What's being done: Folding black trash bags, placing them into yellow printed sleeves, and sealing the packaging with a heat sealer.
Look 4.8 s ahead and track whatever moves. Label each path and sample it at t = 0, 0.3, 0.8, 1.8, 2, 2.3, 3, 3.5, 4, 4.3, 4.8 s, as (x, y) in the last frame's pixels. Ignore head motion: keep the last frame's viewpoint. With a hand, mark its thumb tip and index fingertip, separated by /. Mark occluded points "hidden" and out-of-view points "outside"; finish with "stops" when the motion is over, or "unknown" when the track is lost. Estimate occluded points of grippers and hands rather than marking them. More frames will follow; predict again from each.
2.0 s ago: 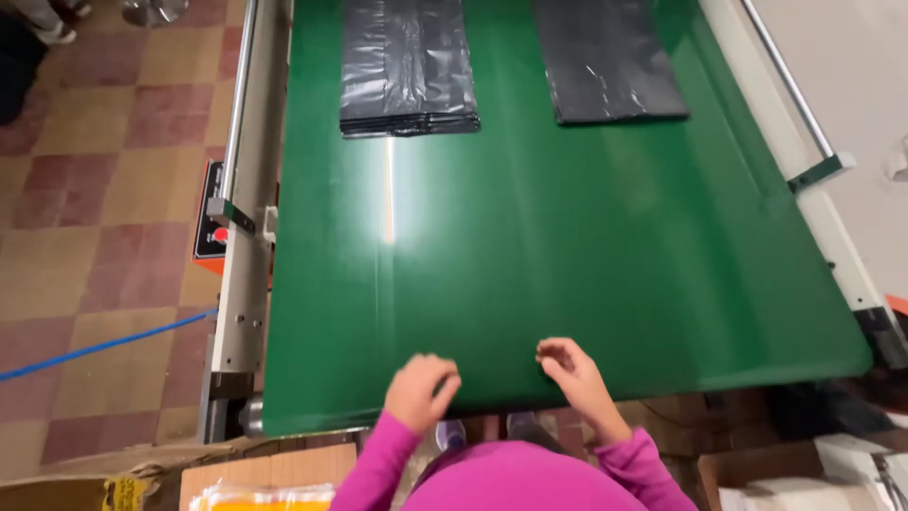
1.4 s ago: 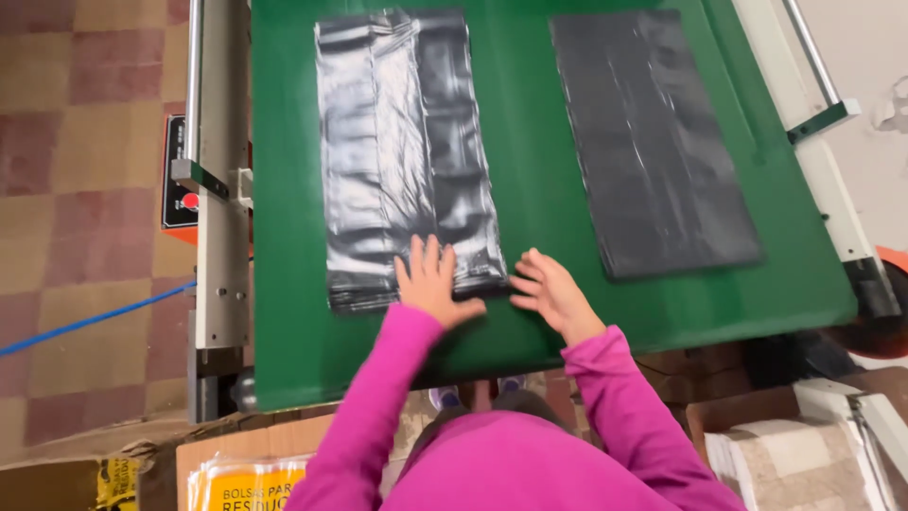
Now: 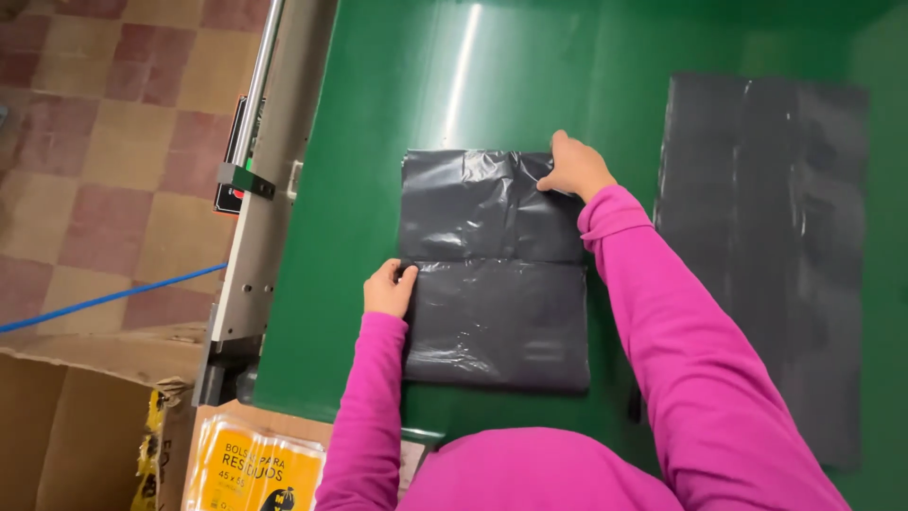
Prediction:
stack of black trash bags: (494, 267) (499, 262) (498, 323) (487, 352) (500, 353) (470, 374) (476, 351) stops
stack of black trash bags: (763, 255) (763, 255) (763, 255) (763, 255) (763, 255) (734, 267) (812, 287) (713, 271) (719, 271) (743, 318) (728, 312)
left hand: (414, 267)/(404, 265) (426, 259)/(411, 259) (406, 261)/(409, 259) (457, 356)/(457, 361) (457, 322)/(451, 312) (464, 350)/(441, 323) (645, 396)/(652, 389) (636, 252)/(627, 246) (628, 239)/(610, 236) (611, 240)/(605, 239) (715, 318)/(721, 263)
right hand: (542, 184)/(555, 147) (546, 180)/(551, 157) (557, 376)/(553, 346) (501, 418)/(496, 408) (548, 401)/(536, 388) (810, 392)/(863, 397) (867, 416)/outside (794, 188)/(830, 155) (808, 188)/(815, 172) (839, 376)/(832, 353) (705, 297)/(751, 256)

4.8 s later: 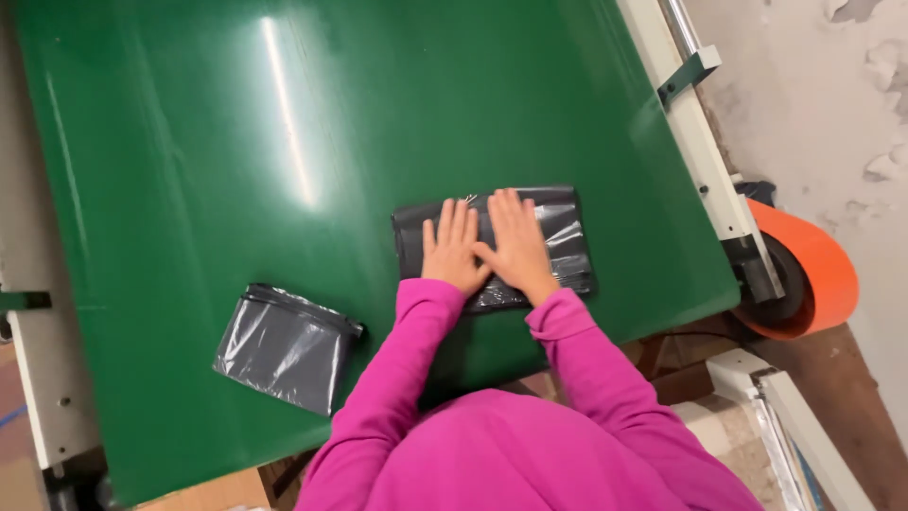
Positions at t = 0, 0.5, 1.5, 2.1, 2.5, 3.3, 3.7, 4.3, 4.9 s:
stack of black trash bags: (287, 348) (287, 348) (287, 348) (287, 348) (287, 348) (287, 348) (287, 348) (287, 348) (310, 425)
stack of black trash bags: (492, 250) (468, 318) (509, 321) (508, 312) (503, 333) (526, 375) (470, 410) (459, 427) hidden
yellow printed sleeve: hidden hidden outside outside outside (400, 300) (415, 297) (421, 337) (436, 367)
left hand: (494, 259)/(476, 210) (470, 368)/(465, 362) outside outside outside (455, 324)/(450, 319) (475, 335)/(469, 327) (402, 401)/(398, 396) (281, 405)/(255, 388)
right hand: (472, 244)/(493, 196) (467, 393)/(455, 373) (528, 316)/(544, 313) (522, 306)/(530, 285) (526, 319)/(543, 318) (560, 364)/(554, 344) (490, 384)/(489, 361) (507, 366)/(510, 375) (525, 371)/(534, 365)

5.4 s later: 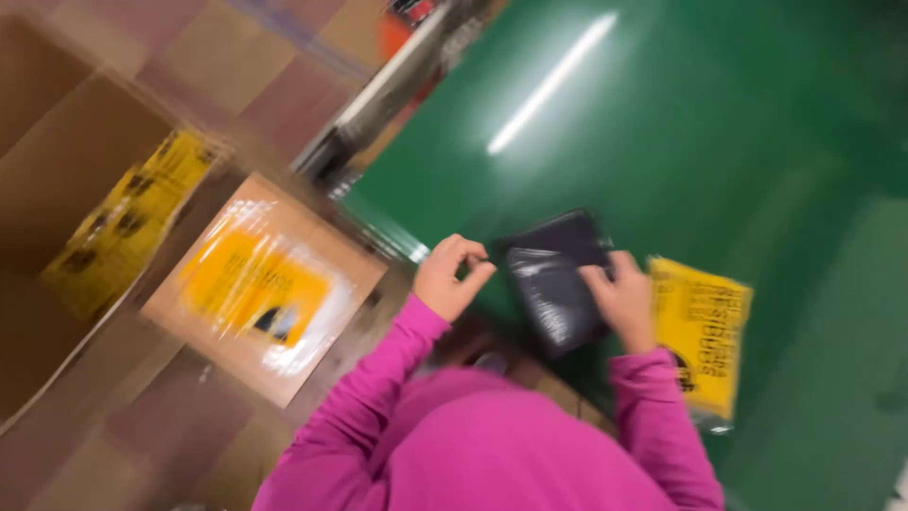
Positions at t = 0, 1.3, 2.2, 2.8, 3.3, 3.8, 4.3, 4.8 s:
stack of black trash bags: (559, 281) (579, 312) (590, 348) (540, 309) (510, 334) hidden hidden hidden
yellow printed sleeve: (699, 338) (699, 338) (699, 338) (699, 338) (699, 338) (699, 338) (783, 356) (884, 379)
yellow printed sleeve: (263, 284) (265, 250) (565, 187) (576, 191) (527, 264) (679, 261) (639, 274) (802, 341)
left hand: (493, 268)/(484, 252) (299, 250)/(302, 247) (574, 259)/(572, 250) (557, 264)/(552, 242) (471, 313)/(471, 306) (637, 312)/(645, 310) (689, 334)/(707, 269) (769, 399)/(835, 350)
right hand: (584, 268)/(602, 259) (612, 312)/(618, 305) (629, 358)/(627, 342) (592, 287)/(599, 285) (572, 342)/(575, 346) (759, 338)/(757, 342) (695, 347)/(696, 351) (864, 436)/(890, 417)

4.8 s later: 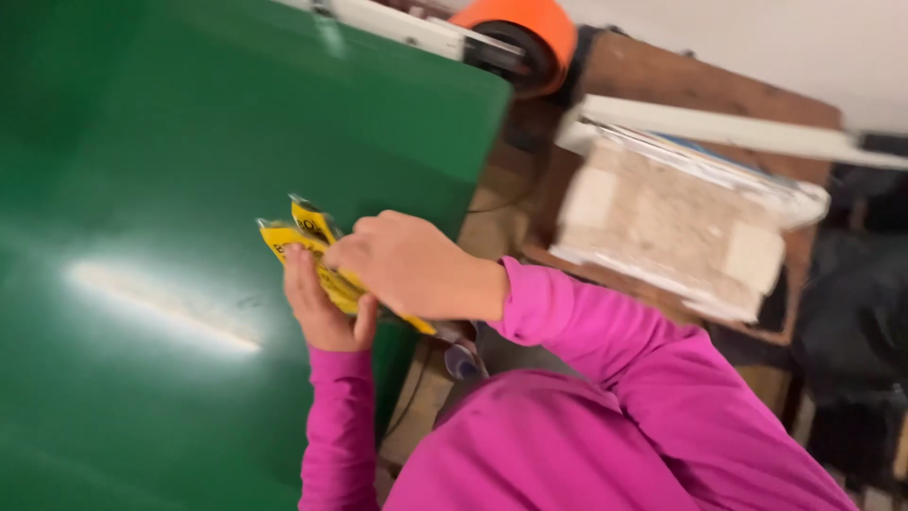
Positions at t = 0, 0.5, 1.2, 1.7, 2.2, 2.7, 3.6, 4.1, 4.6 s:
yellow printed sleeve: (321, 230) hidden hidden (837, 222) stops
yellow printed sleeve: (312, 264) (728, 256) (728, 229) (759, 208) (727, 222) (742, 212) (745, 196) (747, 197) (757, 196)
heat sealer lever arm: (738, 132) (738, 132) (738, 132) (738, 132) (773, 196) (774, 194) (783, 182) (791, 178) (801, 172)
left hand: (376, 290)/(308, 252) (714, 233)/(715, 208) (698, 178)/(686, 179) (708, 156)/(697, 161) (696, 163)/(685, 166) (716, 171)/(706, 165) (790, 218)/(764, 177) (793, 219)/(766, 178) (754, 211)/(718, 177)
right hand: (362, 280)/(337, 264) (841, 186)/(880, 153) (779, 191)/(784, 188) (821, 178)/(829, 184) (809, 152)/(828, 157) (807, 166)/(833, 167) (808, 159)/(834, 157) stops

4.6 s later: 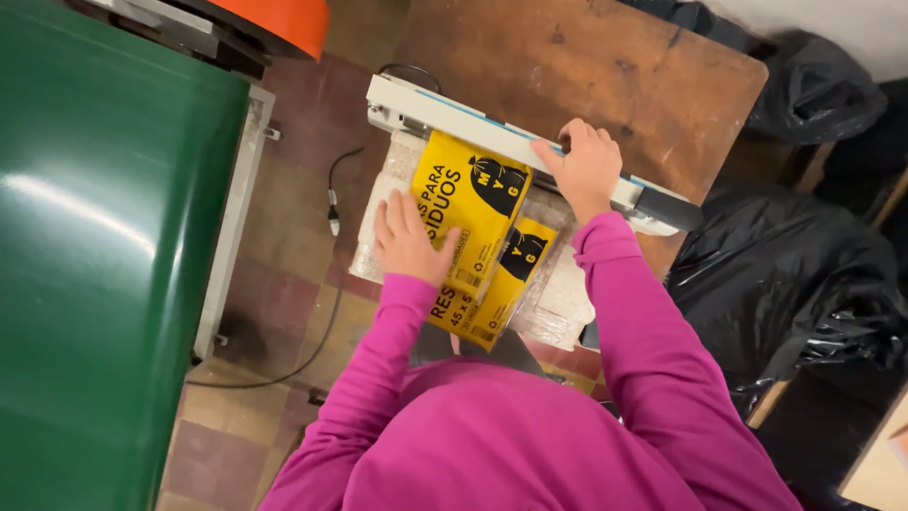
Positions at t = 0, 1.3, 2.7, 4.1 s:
yellow printed sleeve: (501, 290) (450, 268) (429, 253) (409, 249)
yellow printed sleeve: (463, 210) (550, 251) (519, 350) (519, 350)
heat sealer lever arm: (535, 150) (529, 118) (516, 181) (485, 167)
left hand: (457, 234)/(408, 194) (443, 229)/(424, 210) (400, 182)/(392, 185) (456, 267)/(414, 217)
right hand: (533, 146)/(562, 145) (587, 255)/(584, 240) (491, 170)/(517, 173) (479, 166)/(504, 168)

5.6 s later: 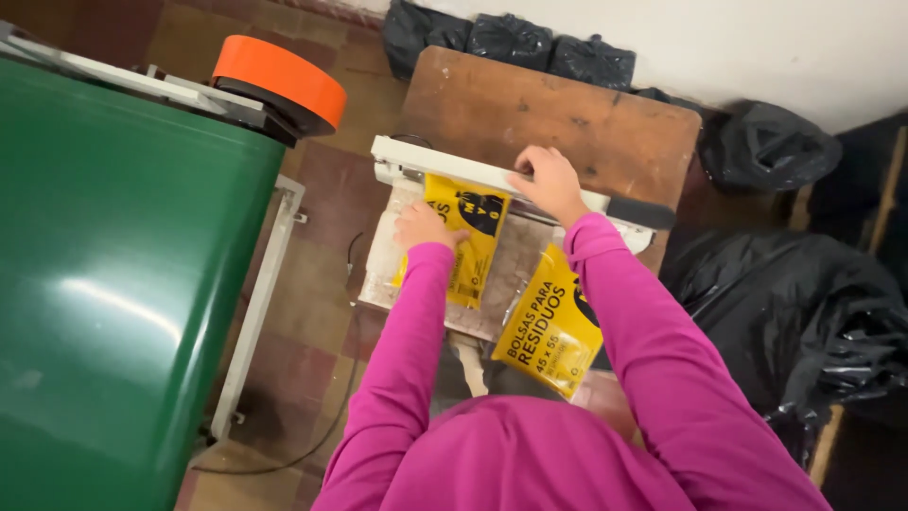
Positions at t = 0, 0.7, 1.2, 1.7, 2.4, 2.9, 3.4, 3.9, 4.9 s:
yellow printed sleeve: (457, 238) (468, 317) (448, 381) outside outside hidden hidden hidden hidden
yellow printed sleeve: (555, 324) (516, 360) hidden hidden hidden hidden hidden hidden hidden
heat sealer lever arm: (522, 182) (464, 148) (464, 148) hidden hidden hidden hidden hidden hidden
left hand: (466, 235)/(418, 211) (463, 292)/(459, 286) (442, 383)/(434, 344) outside outside outside outside outside outside
right hand: (511, 178)/(524, 174) (527, 340)/(553, 322) unknown

